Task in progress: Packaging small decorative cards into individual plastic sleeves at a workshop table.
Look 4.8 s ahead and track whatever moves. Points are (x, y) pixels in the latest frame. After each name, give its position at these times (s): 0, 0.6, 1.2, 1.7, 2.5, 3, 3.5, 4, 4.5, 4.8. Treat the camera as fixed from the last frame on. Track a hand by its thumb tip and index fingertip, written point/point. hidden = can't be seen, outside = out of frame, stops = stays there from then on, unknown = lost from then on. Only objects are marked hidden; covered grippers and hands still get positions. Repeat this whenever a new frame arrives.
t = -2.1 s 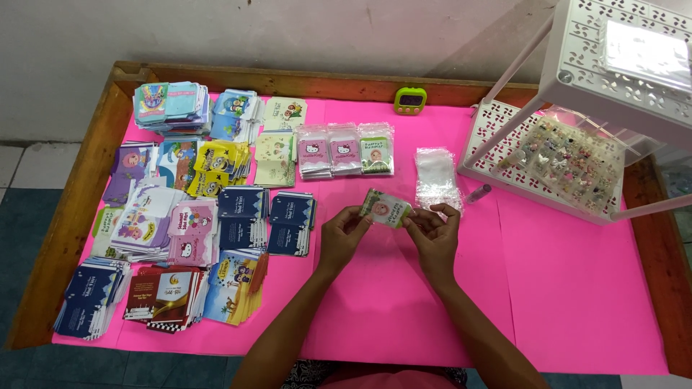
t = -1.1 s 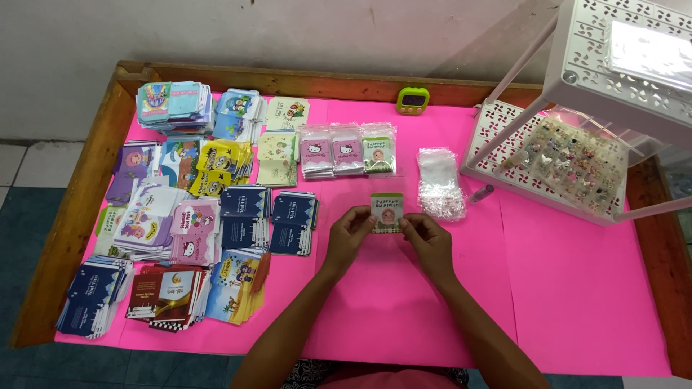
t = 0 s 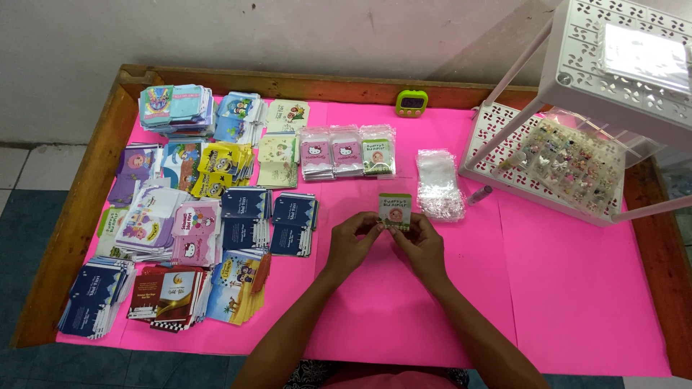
green card in clear plastic sleeve: (395, 210) (383, 200) (397, 180) (374, 148) (379, 150) stops
left hand: (381, 225)/(380, 219) (373, 219)/(371, 215) (373, 222)/(369, 208) (376, 226)/(373, 212) (319, 209)/(295, 196) (312, 207)/(299, 203) (316, 213)/(302, 208) (311, 211)/(305, 211) (317, 215)/(304, 210) (316, 212)/(301, 206)
right hand: (389, 231)/(398, 218) (417, 217)/(422, 207) (409, 196)/(410, 198) (386, 160)/(390, 156) (371, 227)/(372, 223) stops

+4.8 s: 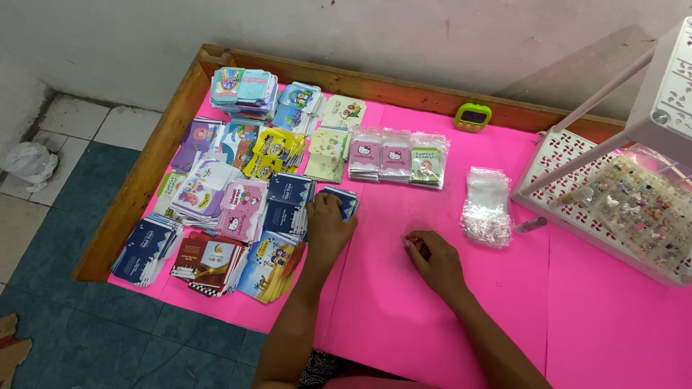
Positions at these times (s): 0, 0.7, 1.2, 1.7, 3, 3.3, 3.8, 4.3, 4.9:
left hand: (352, 215)/(339, 206) (339, 207)/(338, 208) (346, 213)/(347, 212) (341, 208)/(353, 194) (355, 215)/(354, 197) stops

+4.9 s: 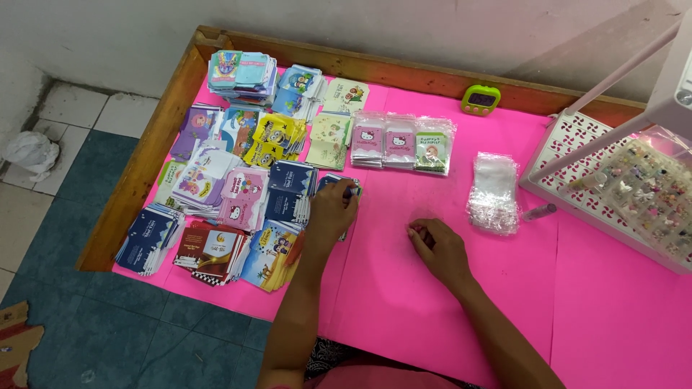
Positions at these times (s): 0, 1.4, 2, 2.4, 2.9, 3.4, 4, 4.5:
bunch of navy blue cards: (335, 202) (332, 199) (335, 188) (357, 199) (396, 189) (406, 190) (326, 173) (294, 192)
left hand: (355, 199)/(354, 187) (353, 195)/(350, 192) (342, 187)/(340, 168) (384, 198)/(381, 173) (390, 197)/(378, 167) (380, 197)/(388, 188) (318, 188)/(312, 176) (286, 200)/(276, 190)
right hand: (411, 231)/(414, 227) (409, 232)/(412, 227) (409, 228)/(411, 222) (397, 194)/(381, 188) (422, 196)/(423, 189) (419, 197)/(421, 187) (420, 201)/(421, 187) (418, 205)/(418, 191)

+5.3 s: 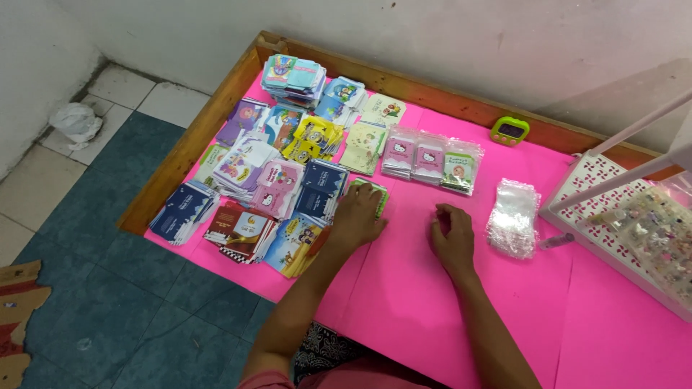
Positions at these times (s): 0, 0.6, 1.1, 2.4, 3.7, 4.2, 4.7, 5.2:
green card with white back: (365, 201) (365, 201) (365, 207) (365, 205) (364, 213) (363, 212) (390, 200) (439, 243)
left hand: (384, 222)/(379, 195) (375, 214)/(377, 193) (371, 194)/(369, 199) (382, 212)/(377, 197) (371, 191)/(376, 189) (370, 186)/(375, 184) (380, 188)/(378, 187) (448, 279)/(448, 257)
right hand: (435, 223)/(437, 208) (430, 225)/(435, 212) (430, 223)/(436, 213) (429, 224)/(435, 213) (427, 224)/(432, 213) (427, 224)/(431, 213) (454, 222)/(456, 214) (541, 235)/(585, 244)

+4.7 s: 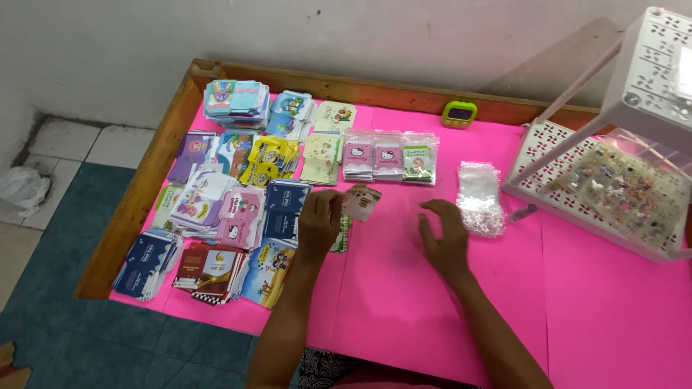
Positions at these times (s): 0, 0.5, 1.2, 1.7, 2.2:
green card with white back: (355, 205) (412, 237) (402, 226) stops
small purple glue stick: (522, 213) (522, 213) (429, 249) (424, 254) (438, 243)
left hand: (343, 195)/(340, 195) (427, 270)/(424, 248) (405, 245)/(408, 229) stops
right hand: (423, 214)/(422, 205) (507, 207)/(549, 207) (417, 246)/(425, 237) (414, 251)/(422, 247) (431, 243)/(437, 237)

